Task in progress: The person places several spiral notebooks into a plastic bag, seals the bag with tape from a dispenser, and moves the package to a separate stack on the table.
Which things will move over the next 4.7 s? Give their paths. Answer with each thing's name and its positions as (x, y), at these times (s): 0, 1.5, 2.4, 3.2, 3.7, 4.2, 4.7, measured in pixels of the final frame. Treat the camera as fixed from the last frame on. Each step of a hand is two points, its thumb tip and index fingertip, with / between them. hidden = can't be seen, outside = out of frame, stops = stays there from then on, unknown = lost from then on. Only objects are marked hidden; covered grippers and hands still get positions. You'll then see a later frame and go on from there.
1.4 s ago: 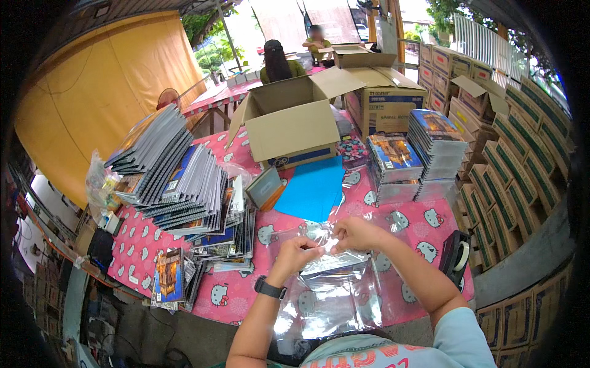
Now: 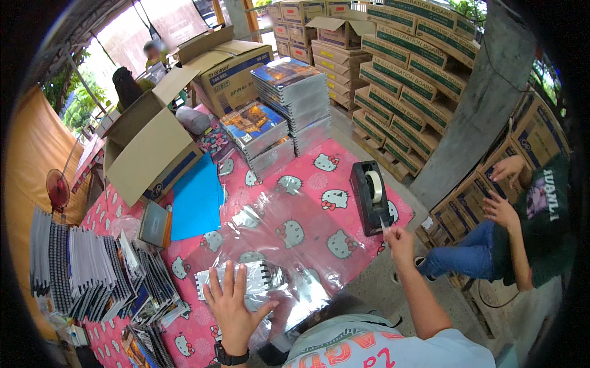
plastic-wrapped pack of spiral notebooks: (234, 282) (260, 251) (247, 283) (246, 279) (251, 281) (260, 282) (259, 280)
left hand: (276, 302)/(242, 269) (224, 308)/(223, 269) (221, 308)/(195, 277) (258, 332)/(232, 296) (272, 329)/(262, 286) stops
right hand: (386, 228)/(385, 232) (285, 238)/(269, 231) (288, 263)/(280, 208) (302, 289)/(265, 281) (313, 301)/(268, 296) (388, 207)/(390, 209) (345, 245)/(344, 249)

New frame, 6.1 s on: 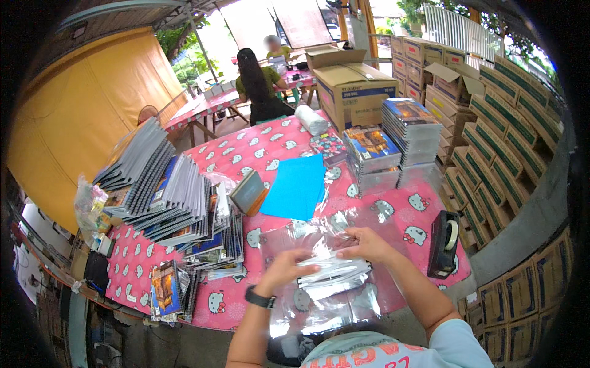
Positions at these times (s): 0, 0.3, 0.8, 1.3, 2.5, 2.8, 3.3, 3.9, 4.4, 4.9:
plastic-wrapped pack of spiral notebooks: (333, 274) (335, 270) (331, 272) (330, 265) (331, 273) (337, 272) (338, 272) (346, 273) (365, 166) (382, 141)
left hand: (318, 263)/(314, 252) (313, 255)/(311, 238) (326, 287)/(329, 276) (328, 261)/(324, 249) (331, 301)/(310, 282) (335, 300)/(315, 280) (339, 300)/(313, 280) (331, 286)/(326, 278) (332, 171)/(345, 166) (370, 141)/(355, 132)
right hand: (339, 255)/(337, 241) (343, 259)/(342, 250) (349, 285)/(342, 273) (340, 263)/(342, 251) (428, 261)/(432, 256) (456, 258)/(456, 262) (368, 302)/(370, 302) (363, 261)/(365, 257) (405, 167)/(401, 164) (436, 124)/(438, 124)

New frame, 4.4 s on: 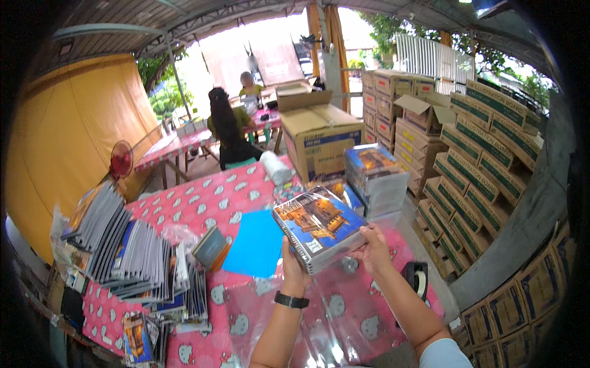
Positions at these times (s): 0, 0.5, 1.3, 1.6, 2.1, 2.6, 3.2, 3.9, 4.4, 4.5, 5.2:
plastic-wrapped pack of spiral notebooks: (320, 225) (341, 189) (330, 189) stops
bunch of spiral notebooks: (137, 339) (137, 339) (137, 339) (141, 343) (142, 340) (154, 350) (204, 362) (278, 334) (284, 342) (293, 333) (301, 316)
left hand: (282, 237)/(298, 229) (327, 196)/(311, 186) (151, 357)/(143, 365) (139, 356)/(143, 358) (122, 334)/(120, 335) (142, 353)/(147, 357) outside/(206, 367) (275, 351)/(262, 333) (259, 350)/(239, 318) (283, 352)/(271, 322) (290, 319)/(287, 313)
right hand: (361, 229)/(358, 223) (399, 169)/(402, 167) (309, 246)/(309, 244) (183, 351)/(183, 346) (156, 341)/(158, 341) (164, 354)/(164, 351) outside/(232, 350) (296, 350)/(301, 327) (320, 344)/(316, 320) (324, 349)/(327, 311) (329, 305)/(333, 294)

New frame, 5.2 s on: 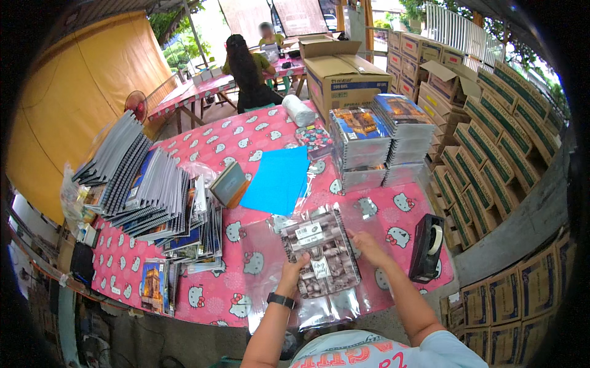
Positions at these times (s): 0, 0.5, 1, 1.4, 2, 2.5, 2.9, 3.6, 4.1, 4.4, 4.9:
bunch of spiral notebooks: (320, 254) (315, 261) (309, 262) (309, 262) (313, 260) (307, 262) (317, 258) stops
clear plastic wrapping sheet: (318, 265) (319, 266) (315, 267) (312, 269) (313, 269) (308, 270) (317, 268) (311, 272) (306, 269) stops
left hand: (308, 257)/(305, 252) (304, 257)/(302, 260) (284, 255)/(267, 252) (331, 233)/(316, 214) (314, 268)/(284, 256) (304, 268)/(283, 256) (313, 266)/(295, 258) (293, 268)/(293, 261) (258, 272)/(254, 268) (285, 273)/(287, 263) (318, 312)/(325, 304)
right hand: (348, 247)/(352, 236) (374, 238)/(376, 238) (372, 245)/(375, 241) (338, 273)/(336, 270) (342, 308)/(346, 293) (332, 271)/(338, 260) (328, 266)/(342, 247) (316, 266)/(320, 243) (313, 266)/(317, 245) (302, 261)/(306, 256) (309, 249)/(314, 252)

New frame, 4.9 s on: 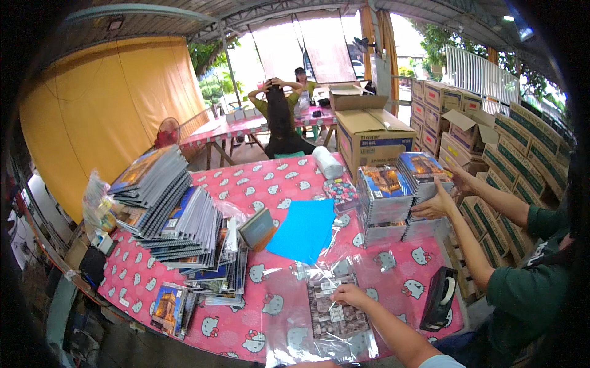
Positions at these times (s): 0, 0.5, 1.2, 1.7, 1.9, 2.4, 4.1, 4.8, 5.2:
left hand: (333, 353)/(339, 346) (319, 274)/(316, 264) (327, 315)/(324, 295) (342, 314)/(343, 293) (341, 315)/(341, 294) (341, 315)/(342, 294) (328, 329)/(320, 318) (322, 286)/(318, 277) (325, 279)/(325, 284)
right hand: (331, 295)/(335, 298) (337, 298)/(340, 299) (346, 327)/(344, 293) (335, 326)/(346, 288) (381, 330)/(396, 303) (450, 311)/(460, 304) (356, 320)/(368, 311) (350, 278)/(350, 274) (351, 282)/(351, 284)

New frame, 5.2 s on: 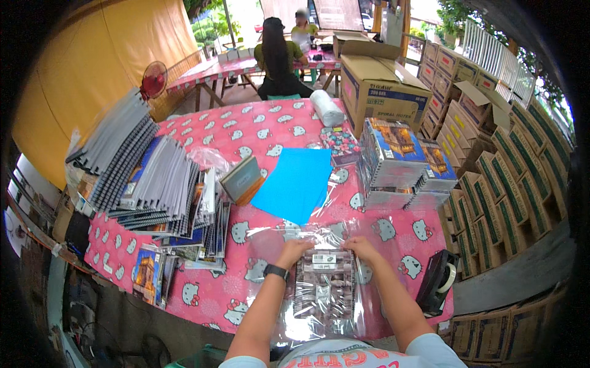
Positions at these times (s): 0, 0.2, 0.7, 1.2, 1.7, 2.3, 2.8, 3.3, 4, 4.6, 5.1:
bunch of spiral notebooks: (324, 283) (324, 283) (324, 283) (324, 283) (324, 283) (324, 283) (324, 283) (324, 283) (325, 268) (306, 282) (303, 282)
clear plastic wrapping sheet: (324, 286) (325, 287) (325, 288) (325, 290) (323, 293) (321, 295) (322, 294) (328, 296) (324, 278) (306, 287) (302, 288)
left hand: (313, 243)/(313, 247) (308, 248)/(309, 246) (315, 255)/(313, 250) (314, 256)/(304, 249) (324, 270)/(322, 253) (323, 269)/(323, 256) (321, 268)/(322, 258) (327, 265)/(325, 253) (288, 288)/(280, 260) (300, 304)/(265, 260) (301, 316)/(295, 312)
right hand: (341, 248)/(341, 249) (334, 241)/(335, 239) (322, 235)/(330, 233) (321, 250)/(322, 247) (363, 294)/(363, 284) (439, 301)/(447, 298) (361, 305)/(360, 309) (337, 261)/(352, 252) (354, 285)/(360, 251) (332, 300)/(343, 248) (341, 300)/(332, 277)

